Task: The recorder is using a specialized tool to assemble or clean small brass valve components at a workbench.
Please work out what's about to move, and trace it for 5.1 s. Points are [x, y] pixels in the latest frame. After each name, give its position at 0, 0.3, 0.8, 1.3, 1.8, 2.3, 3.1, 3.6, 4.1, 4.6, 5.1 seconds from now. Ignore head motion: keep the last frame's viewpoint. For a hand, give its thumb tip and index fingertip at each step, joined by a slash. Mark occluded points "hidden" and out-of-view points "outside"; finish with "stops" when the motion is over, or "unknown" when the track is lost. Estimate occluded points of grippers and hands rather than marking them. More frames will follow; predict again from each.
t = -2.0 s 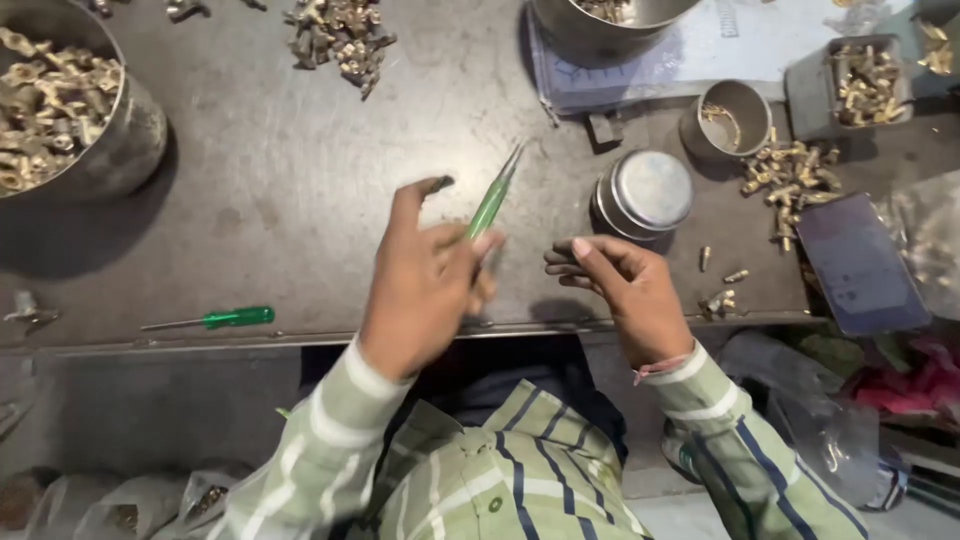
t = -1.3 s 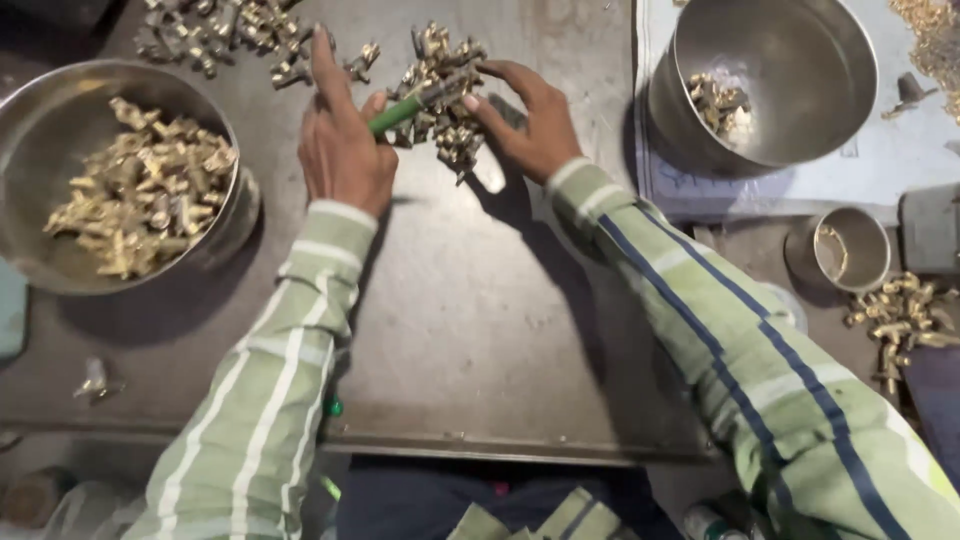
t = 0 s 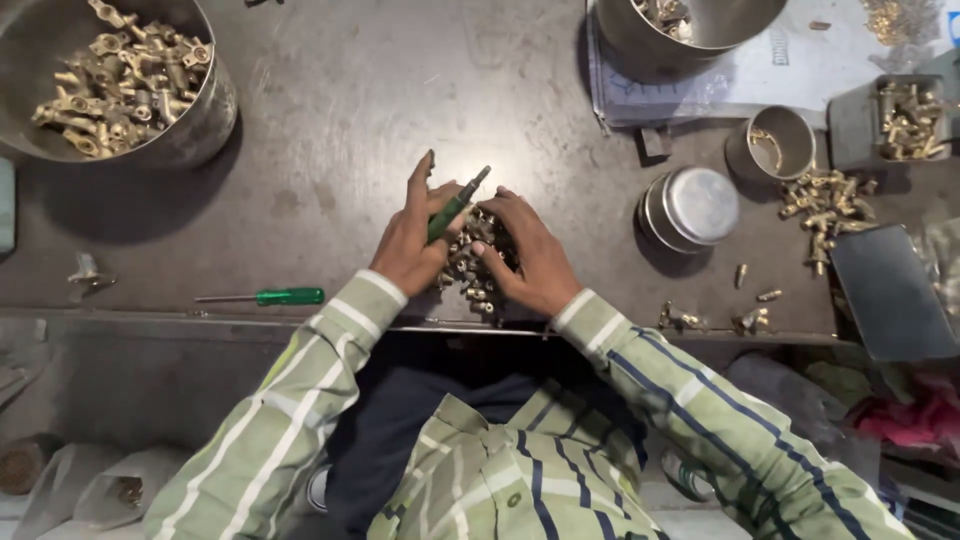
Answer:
green-handled tool: [451, 210] [429, 269] [461, 393] [493, 383] [449, 435] [497, 397] [631, 459] [641, 456] [565, 374] [525, 388] [497, 392]
pile of brass valves: [478, 255] [480, 281] stops
small brass valve: hidden hidden [532, 289] [549, 325] [498, 373] [590, 331] [645, 413] [656, 407] [613, 356] [609, 317] [577, 332]
left hand: [453, 224]/[425, 152] [402, 301]/[370, 215] [456, 403]/[425, 362] [481, 403]/[465, 354] [443, 453]/[415, 408] [478, 411]/[463, 368] [468, 390]/[528, 336] [480, 389]/[548, 341] [560, 435]/[499, 339] [494, 413]/[498, 373] [471, 406]/[469, 357]
right hand: [478, 247]/[486, 203] [562, 263]/[564, 238] [536, 297]/[532, 275] [562, 317]/[561, 311] [540, 371]/[530, 350] [582, 300]/[567, 278] [588, 404]/[560, 371] [599, 398]/[568, 360] [571, 334]/[557, 324] [638, 295]/[609, 291] [602, 333]/[587, 307]

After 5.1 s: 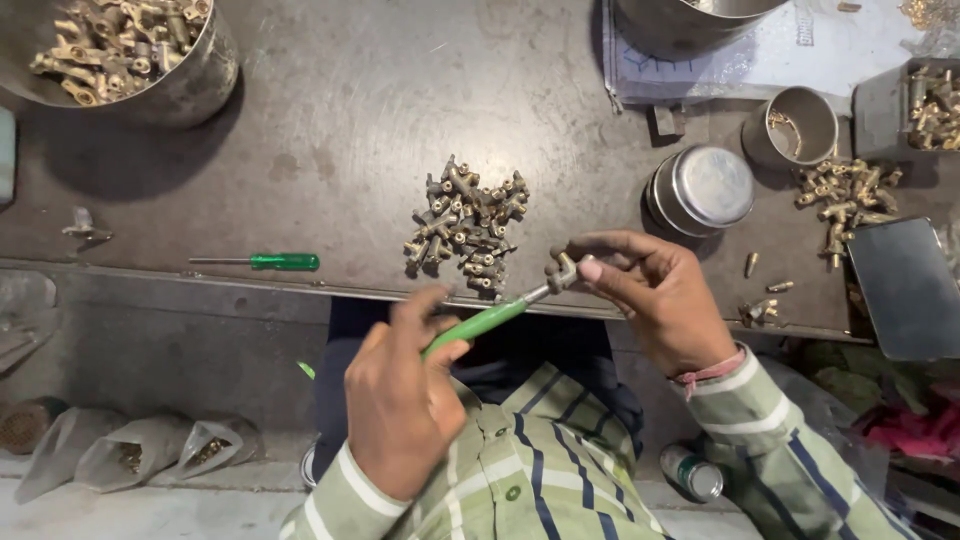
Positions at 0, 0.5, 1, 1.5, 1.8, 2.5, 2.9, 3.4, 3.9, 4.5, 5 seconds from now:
green-handled tool: [474, 326] [499, 340] [507, 314] [485, 336] [473, 328] [438, 325] [453, 327] [418, 327] [401, 336] [484, 316] [442, 374]
small brass valve: [566, 272] [580, 272] [595, 261] [585, 270] [574, 272] [697, 70] hidden hidden hidden hidden hidden
small brass valve: hidden hidden hidden hidden hidden hidden hidden hidden [515, 198] [561, 248] [493, 306]
left hand: [447, 341]/[445, 287] [470, 352]/[466, 315] [499, 327]/[497, 280] [475, 341]/[462, 287] [458, 337]/[451, 283] [430, 334]/[401, 291] [442, 341]/[414, 297] [412, 340]/[380, 300] [392, 350]/[361, 312] [475, 328]/[454, 280] [434, 388]/[410, 339]
right hand: [591, 271]/[577, 245] [594, 277]/[578, 263] [616, 255]/[602, 250] [624, 275]/[601, 265] [588, 279]/[575, 265] [727, 35]/[712, 31] [695, 37]/[689, 27] [583, 158]/[586, 140] [514, 198]/[516, 184] [575, 244]/[568, 237] [504, 317]/[500, 310]

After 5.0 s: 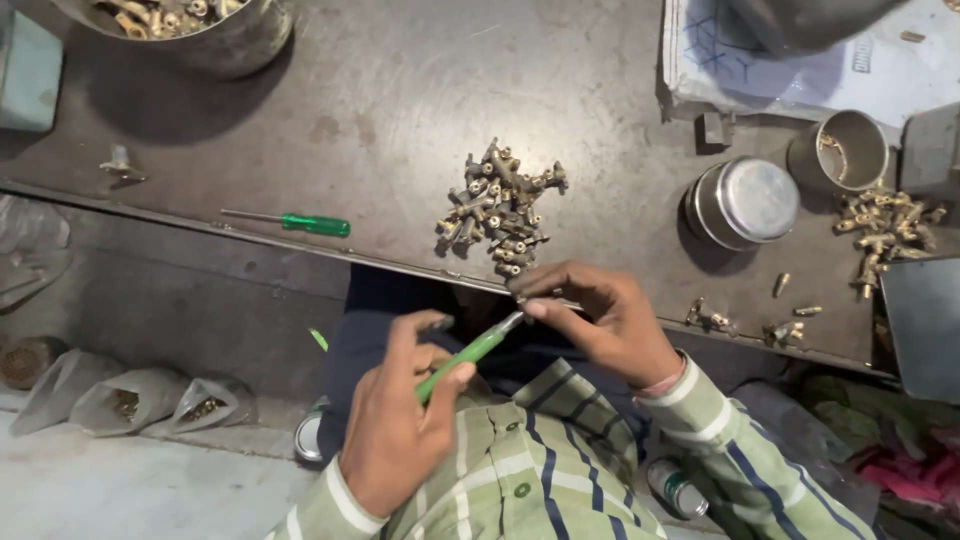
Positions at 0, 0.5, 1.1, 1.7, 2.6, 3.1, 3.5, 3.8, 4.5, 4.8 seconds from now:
green-handled tool: [468, 357] [496, 325] [626, 345] [643, 373] [542, 291] [510, 319] [525, 330] [537, 322] stops
small brass valve: [525, 295] [560, 252] hidden hidden [608, 256] [614, 276] [608, 274] [616, 268] stops
left hand: [458, 370]/[440, 318] [476, 332]/[463, 293] [535, 352]/[511, 258] [472, 301]/[555, 242] [494, 328]/[521, 283] [476, 326]/[470, 267] [495, 338]/[492, 300] [518, 323]/[510, 284] [526, 329]/[518, 280] [523, 332]/[515, 282]
right hand: [535, 308]/[532, 301] [558, 264]/[547, 245] [619, 291]/[592, 291] [616, 310]/[577, 286] [641, 242]/[612, 228] [631, 280]/[613, 238] [634, 268]/[618, 255] [641, 262]/[623, 246] [637, 273]/[617, 255] [641, 262]/[625, 252]

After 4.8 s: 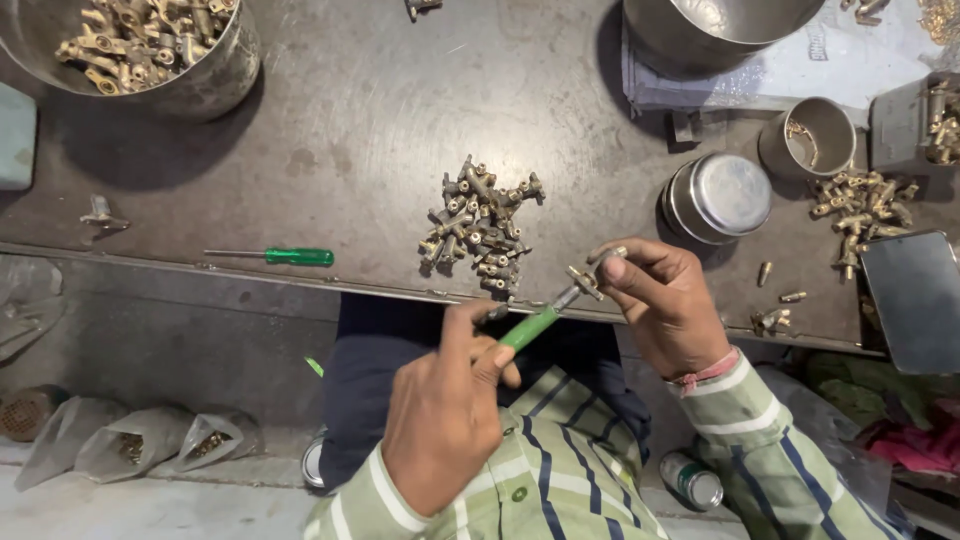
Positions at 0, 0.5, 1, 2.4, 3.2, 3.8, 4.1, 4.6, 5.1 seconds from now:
green-handled tool: [519, 336] [509, 325] [499, 329] [516, 329] [514, 332] [494, 310] [476, 318] [443, 318] [445, 315]
small brass valve: [595, 272] [604, 258] [582, 273] [596, 267] [586, 288] [623, 191] [709, 109] hidden hidden
small brass valve: [531, 189] [531, 189] [531, 189] [531, 189] [531, 189] [531, 189] [531, 189] [531, 189] [565, 176]
left hand: [501, 349]/[489, 300] [503, 342]/[489, 295] [502, 338]/[486, 291] [506, 342]/[503, 289] [510, 359]/[496, 316] [502, 319]/[467, 266] [481, 326]/[450, 277] [441, 340]/[415, 290] [435, 338]/[405, 290]
right hand: [615, 267]/[600, 258] [625, 261]/[607, 247] [602, 278]/[585, 258] [616, 267]/[601, 250] [597, 292]/[587, 274] [662, 183]/[647, 172] [742, 84]/[738, 81] [610, 121]/[616, 109] [570, 183]/[571, 169]

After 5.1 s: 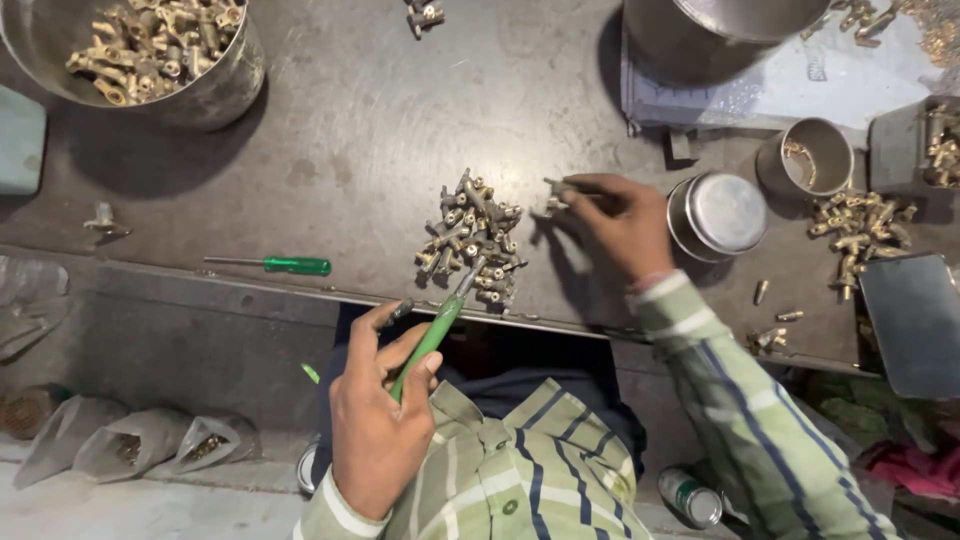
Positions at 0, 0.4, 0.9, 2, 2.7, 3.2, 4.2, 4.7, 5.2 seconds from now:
green-handled tool: [437, 332] [505, 330] [465, 371] [596, 363] [629, 415] [565, 346] [489, 338] [481, 349] [512, 355]
small brass valve: [558, 197] [582, 278] [535, 331] hidden hidden [613, 323] [581, 298] [578, 294] [591, 291]
left hand: [427, 355]/[398, 306] [494, 345]/[480, 292] [450, 383]/[440, 333] [511, 389]/[485, 301] [449, 362]/[518, 298] [527, 377]/[476, 286] [451, 359]/[455, 317] [456, 357]/[459, 326] [487, 360]/[482, 323]
right hand: [565, 200]/[567, 187] [605, 273]/[585, 250] [547, 292]/[528, 286] [583, 323]/[560, 305] [588, 356]/[554, 326] [560, 298]/[543, 286] [607, 280]/[582, 260] [596, 290]/[580, 279] [615, 285]/[598, 276]

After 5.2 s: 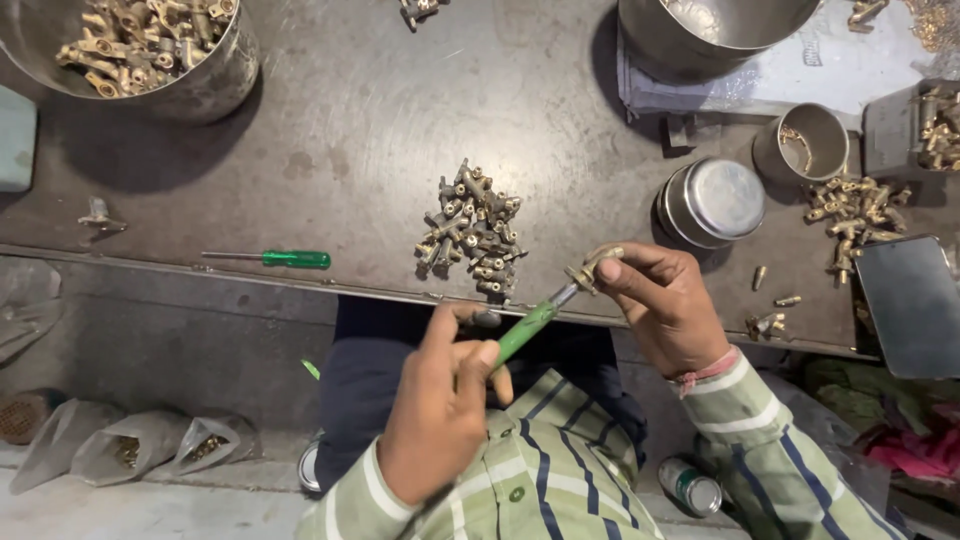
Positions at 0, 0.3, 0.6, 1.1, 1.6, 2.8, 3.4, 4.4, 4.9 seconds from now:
green-handled tool: [514, 339] [510, 332] [503, 327] [486, 342] [518, 311] [481, 311] [406, 328] [456, 372] [438, 347]
small brass valve: [594, 270] [632, 238] [602, 263] [589, 288] [584, 274] [732, 13] hidden hidden hidden
small brass valve: hidden hidden hidden hidden hidden hidden [513, 214] [518, 309] [489, 286]
left hand: [489, 345]/[483, 307] [499, 344]/[486, 302] [490, 331]/[479, 287] [475, 348]/[464, 297] [483, 350]/[500, 309] [468, 326]/[438, 280] [401, 341]/[367, 307] [445, 380]/[431, 336] [432, 359]/[417, 325]
right hand: [616, 270]/[599, 261] [645, 243]/[624, 245] [614, 264]/[587, 250] [602, 292]/[587, 272] [602, 280]/[588, 258] [760, 10]/outside [517, 214]/[516, 195] [543, 294]/[526, 274] [501, 278]/[495, 260]

